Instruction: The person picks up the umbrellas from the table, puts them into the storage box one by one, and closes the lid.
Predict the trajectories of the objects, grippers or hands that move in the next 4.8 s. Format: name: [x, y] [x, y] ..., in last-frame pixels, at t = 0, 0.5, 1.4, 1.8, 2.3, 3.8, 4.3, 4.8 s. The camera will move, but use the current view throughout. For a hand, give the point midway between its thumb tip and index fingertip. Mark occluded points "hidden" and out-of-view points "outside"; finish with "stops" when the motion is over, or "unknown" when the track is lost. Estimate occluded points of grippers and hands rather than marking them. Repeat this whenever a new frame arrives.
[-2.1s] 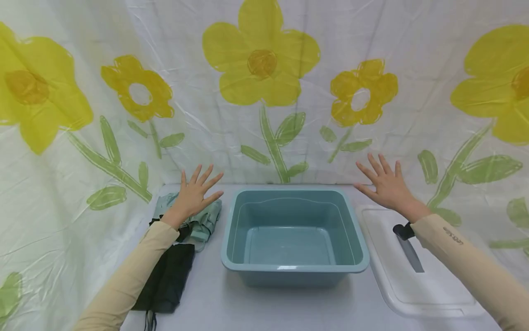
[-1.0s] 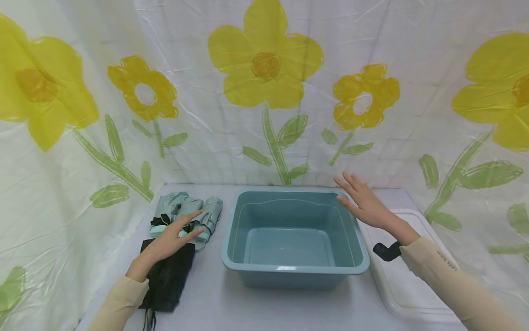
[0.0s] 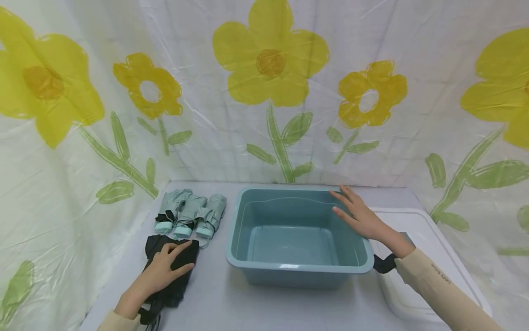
black folded umbrella: [178, 275] [178, 275] [181, 271] [186, 266] [190, 255] [221, 224] [238, 218] [256, 217]
left hand: [188, 254] [189, 265] [188, 261] [191, 253] [194, 241] [221, 211] [235, 202] [255, 201]

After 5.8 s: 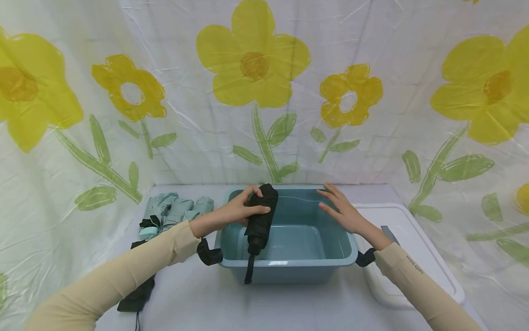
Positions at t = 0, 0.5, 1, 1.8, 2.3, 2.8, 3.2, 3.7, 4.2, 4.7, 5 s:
black folded umbrella: [261, 217] [271, 220] [277, 222] [293, 227] [302, 230] [310, 234] [314, 237] stops
left hand: [261, 203] [270, 205] [276, 208] [293, 213] [302, 218] [311, 225] [314, 229] [314, 233] [316, 232] [315, 232] [319, 230]

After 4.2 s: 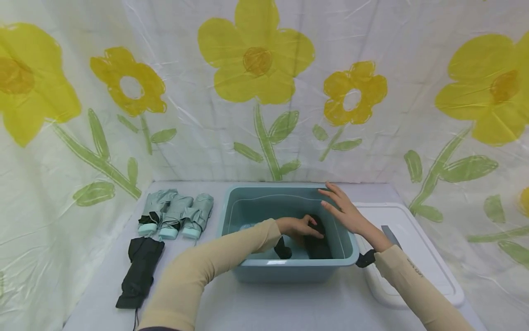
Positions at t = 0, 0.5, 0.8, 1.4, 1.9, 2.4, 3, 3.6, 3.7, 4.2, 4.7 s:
left hand: [316, 231] [316, 231] [320, 229] [316, 215] [299, 206] [280, 200] [259, 199] [238, 197] [235, 197] [221, 197] [214, 203]

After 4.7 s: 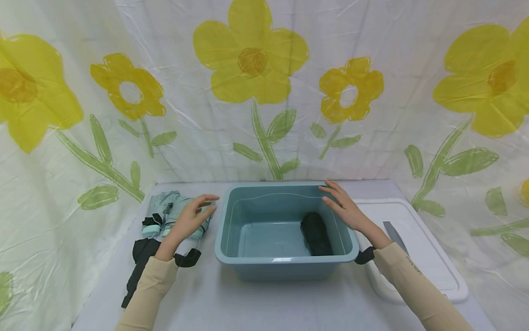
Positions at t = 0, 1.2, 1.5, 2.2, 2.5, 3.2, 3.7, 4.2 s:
left hand: [213, 203] [205, 216] stops

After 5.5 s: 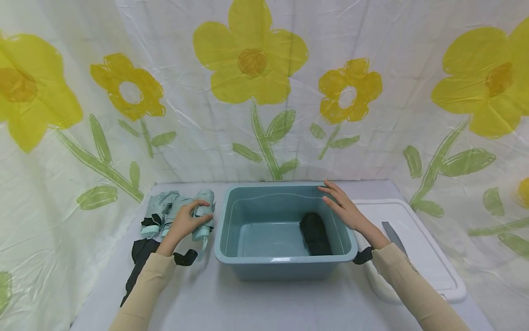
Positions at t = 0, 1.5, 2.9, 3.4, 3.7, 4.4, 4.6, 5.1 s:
mint green folded umbrella: [203, 214] [208, 202] [233, 200] [245, 200] [251, 200] [262, 202] [265, 204] [270, 208]
left hand: [207, 210] [209, 198] [233, 196] [247, 195] [253, 192] [263, 197] [266, 198] [272, 202]

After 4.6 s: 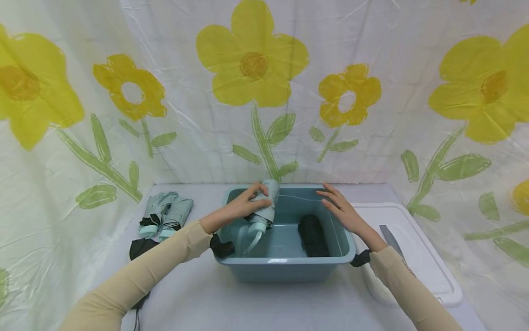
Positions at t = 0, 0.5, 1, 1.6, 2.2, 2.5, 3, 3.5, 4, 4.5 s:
mint green folded umbrella: [264, 205] [270, 209] [276, 212] [285, 217] [290, 222] [291, 226] [291, 232] [295, 237] stops
left hand: [266, 199] [271, 203] [278, 206] [286, 209] [291, 215] [294, 219] [293, 224] [295, 233] stops

